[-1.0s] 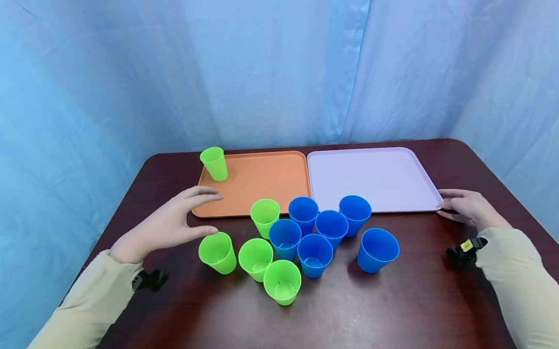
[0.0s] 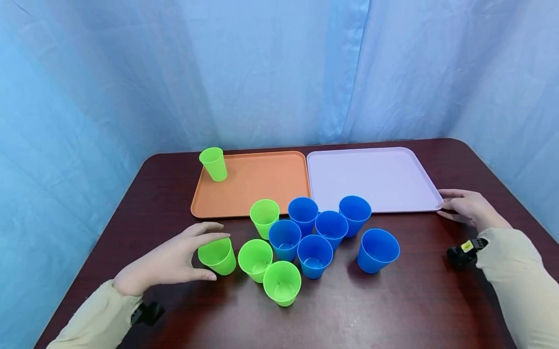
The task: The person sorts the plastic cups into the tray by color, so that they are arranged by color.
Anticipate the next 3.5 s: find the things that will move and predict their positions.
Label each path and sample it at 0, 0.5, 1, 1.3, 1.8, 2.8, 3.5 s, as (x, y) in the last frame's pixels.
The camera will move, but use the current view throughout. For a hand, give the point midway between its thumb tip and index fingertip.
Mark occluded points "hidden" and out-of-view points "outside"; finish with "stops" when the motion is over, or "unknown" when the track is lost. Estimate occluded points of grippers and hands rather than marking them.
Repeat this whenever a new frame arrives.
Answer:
green plastic cup: (218, 254) (217, 254) (218, 254) (218, 254) (216, 246) (229, 189) hidden
left hand: (229, 254) (230, 253) (231, 252) (231, 251) (227, 241) (239, 186) unknown

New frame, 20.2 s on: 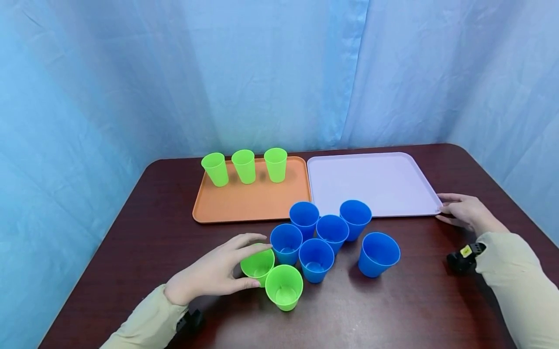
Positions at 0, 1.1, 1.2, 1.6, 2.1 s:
green plastic cup: (258, 264) (258, 263) (258, 264) (254, 262) (240, 242)
left hand: (272, 264) (273, 265) (273, 265) (270, 260) (254, 240)

